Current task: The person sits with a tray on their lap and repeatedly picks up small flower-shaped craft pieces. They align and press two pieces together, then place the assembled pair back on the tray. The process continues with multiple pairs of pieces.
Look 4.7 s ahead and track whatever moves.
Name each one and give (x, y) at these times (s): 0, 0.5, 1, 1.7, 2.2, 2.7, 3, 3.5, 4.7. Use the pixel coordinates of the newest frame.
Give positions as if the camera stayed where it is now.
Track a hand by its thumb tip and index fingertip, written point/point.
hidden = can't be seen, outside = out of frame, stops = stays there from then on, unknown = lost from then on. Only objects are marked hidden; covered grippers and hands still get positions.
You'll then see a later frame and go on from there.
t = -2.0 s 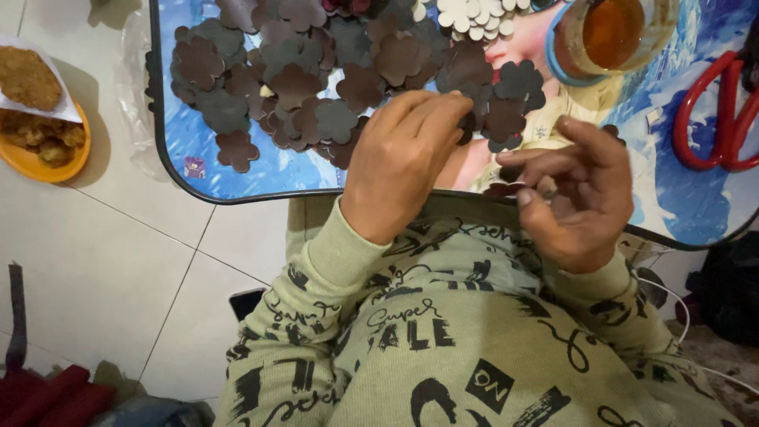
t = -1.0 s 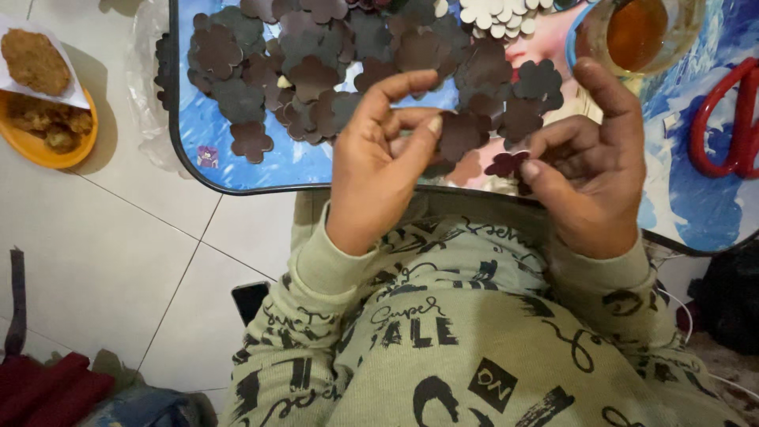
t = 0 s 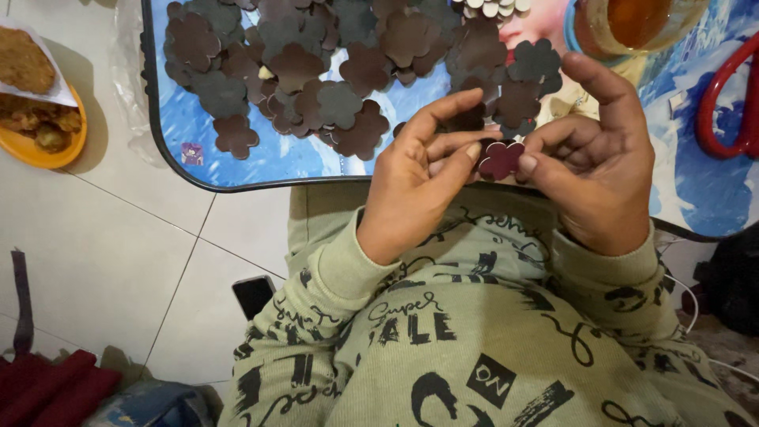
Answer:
left hand: (473, 150)/(473, 95) (468, 149)/(472, 95) (457, 140)/(465, 90) (480, 153)/(456, 80) (493, 167)/(476, 96) (494, 165)/(482, 107) (481, 163)/(465, 97) (475, 153)/(463, 94) (490, 171)/(464, 93)
right hand: (527, 157)/(575, 72) (526, 156)/(573, 66) (521, 150)/(574, 63) (527, 149)/(578, 65) (514, 168)/(564, 81) (514, 167)/(566, 75) (555, 146)/(596, 65) (522, 161)/(583, 73) (526, 159)/(587, 70)

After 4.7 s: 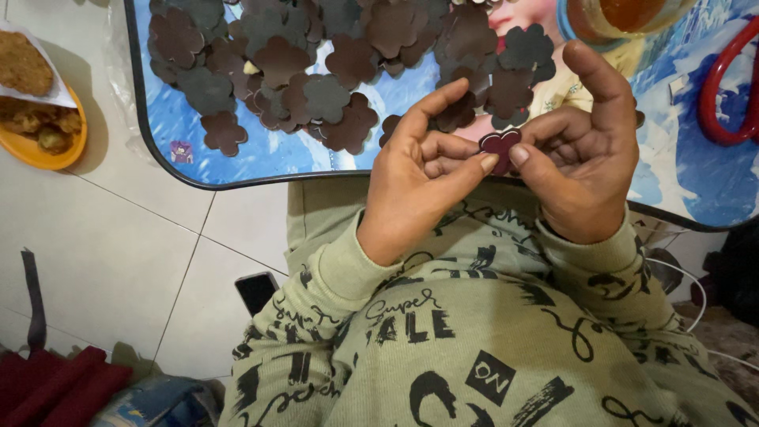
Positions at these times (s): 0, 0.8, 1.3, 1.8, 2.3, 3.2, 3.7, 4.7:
left hand: (485, 162)/(458, 82) (490, 166)/(472, 93) (491, 164)/(466, 92) (483, 154)/(455, 78) (479, 157)/(452, 79) (485, 154)/(466, 87) (486, 162)/(469, 89) outside
right hand: (523, 149)/(585, 55) (520, 150)/(578, 52) (522, 158)/(572, 63) (513, 148)/(574, 53) (515, 148)/(574, 54) (524, 148)/(574, 57) (515, 144)/(575, 51) (522, 150)/(566, 67)

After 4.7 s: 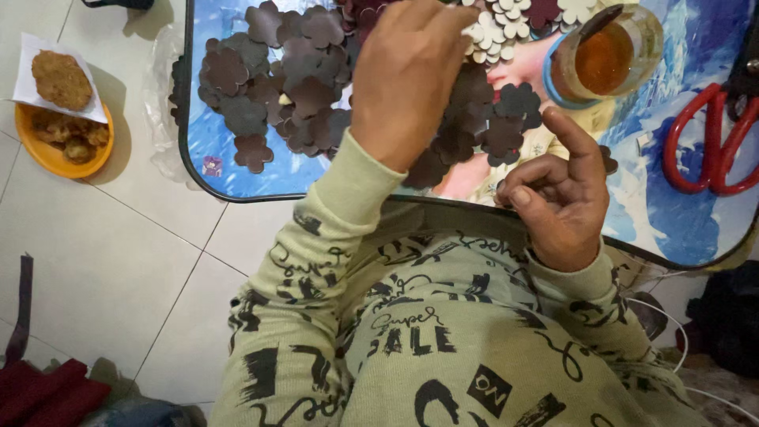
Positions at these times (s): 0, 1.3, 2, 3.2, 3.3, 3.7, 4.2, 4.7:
small maroon flower cutout with white back: hidden (467, 153) (481, 165) (485, 171) (489, 173) (489, 206) (489, 194) (480, 177)
left hand: (470, 39)/(469, 18) (461, 155)/(445, 94) (464, 163)/(436, 94) (464, 168)/(420, 91) (466, 173)/(421, 94) (462, 197)/(446, 135) (454, 149)/(453, 109) (418, 129)/(411, 119)
right hand: (517, 189)/(556, 120) (556, 111)/(596, 76) (562, 154)/(600, 127) (513, 204)/(496, 182) (539, 216)/(525, 200) (512, 212)/(549, 187) (507, 196)/(536, 135) (499, 171)/(522, 106)

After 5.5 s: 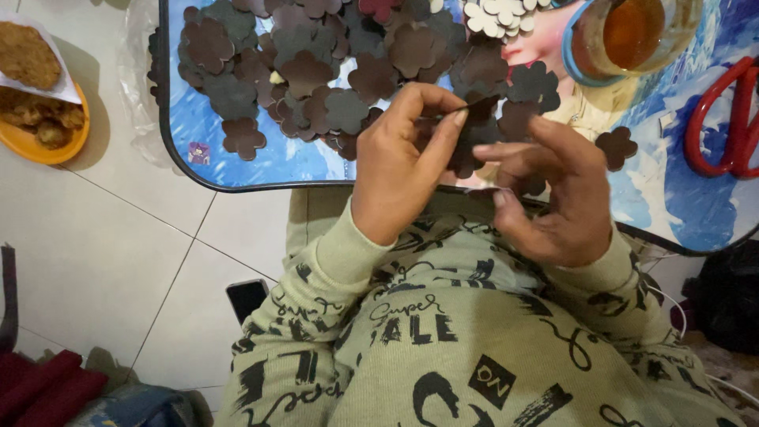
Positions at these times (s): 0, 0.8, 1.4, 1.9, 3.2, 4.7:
small maroon flower cutout with white back: (480, 190) (531, 165) (502, 183) (496, 182) (493, 174) (488, 167)
dark brown flower cutout: (477, 107) (477, 139) (495, 171) (492, 178) (491, 170) (484, 163)
left hand: (458, 118)/(450, 108) (459, 141)/(464, 97) (479, 171)/(489, 128) (473, 175)/(480, 113) (481, 177)/(454, 93) (481, 164)/(448, 81)
right hand: (497, 188)/(538, 114) (554, 161)/(622, 77) (527, 182)/(572, 92) (523, 185)/(555, 92) (537, 159)/(577, 84) (505, 179)/(555, 95)

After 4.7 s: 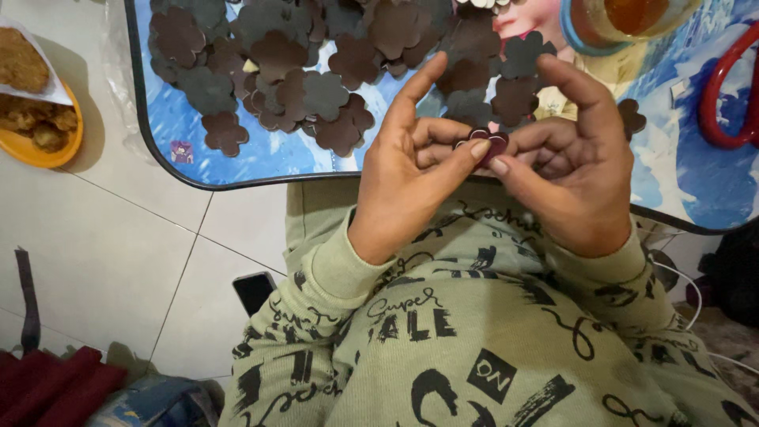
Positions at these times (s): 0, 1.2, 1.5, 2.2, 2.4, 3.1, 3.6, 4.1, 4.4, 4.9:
small maroon flower cutout with white back: (484, 148) (433, 38) hidden hidden hidden hidden hidden hidden hidden hidden
dark brown flower cutout: (480, 145) (430, 38) hidden hidden hidden hidden hidden hidden hidden hidden
small maroon flower cutout with white back: hidden hidden hidden outside outside (497, 103) (501, 122) (503, 129) (499, 129) (491, 166)
left hand: (476, 146)/(438, 58) (413, 53)/outside (436, 37)/outside (464, 16)/outside (466, 2)/outside (471, 107)/(483, 91) (486, 132)/(469, 52) (482, 131)/(457, 44) (479, 131)/(446, 41) (468, 159)/(435, 68)
right hand: (502, 161)/(554, 67) (564, 138)/(688, 43) (578, 123)/(625, 81) (557, 63)/(617, 2) (570, 59)/(629, 5) (566, 101)/(612, 79) (545, 157)/(523, 128) (536, 151)/(516, 128) (542, 162)/(517, 137) (517, 171)/(567, 139)

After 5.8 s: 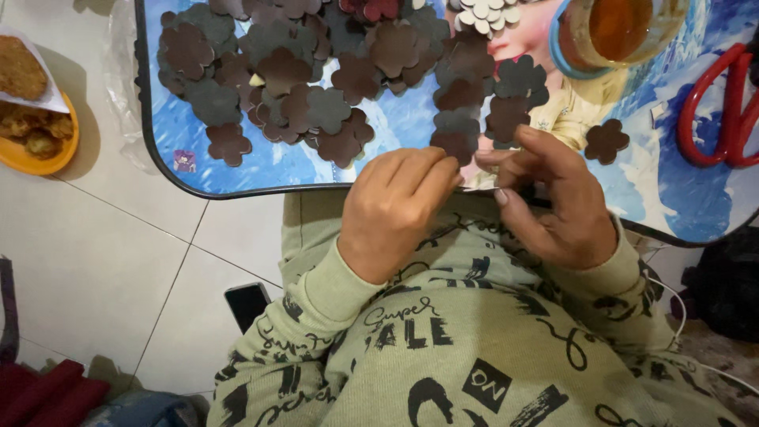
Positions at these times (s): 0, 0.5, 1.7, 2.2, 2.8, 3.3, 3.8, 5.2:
small maroon flower cutout with white back: (479, 190) (474, 172) (436, 182) (445, 173) (511, 140) (491, 137) (499, 148) (460, 158)
dark brown flower cutout: hidden hidden (420, 144) (404, 144) (458, 146) (428, 138) (461, 139) (457, 154)
left hand: (454, 180)/(450, 161) (416, 144)/(406, 136) (408, 155)/(398, 148) (382, 142)/(353, 88) (424, 141)/(425, 78) (412, 122)/(418, 110) (434, 153)/(437, 87) (451, 169)/(419, 92)
right hand: (506, 194)/(529, 133) (498, 165)/(518, 103) (463, 180)/(469, 114) (466, 177)/(490, 75) (533, 163)/(641, 124) (515, 157)/(615, 114) (532, 152)/(589, 78) (487, 157)/(528, 90)

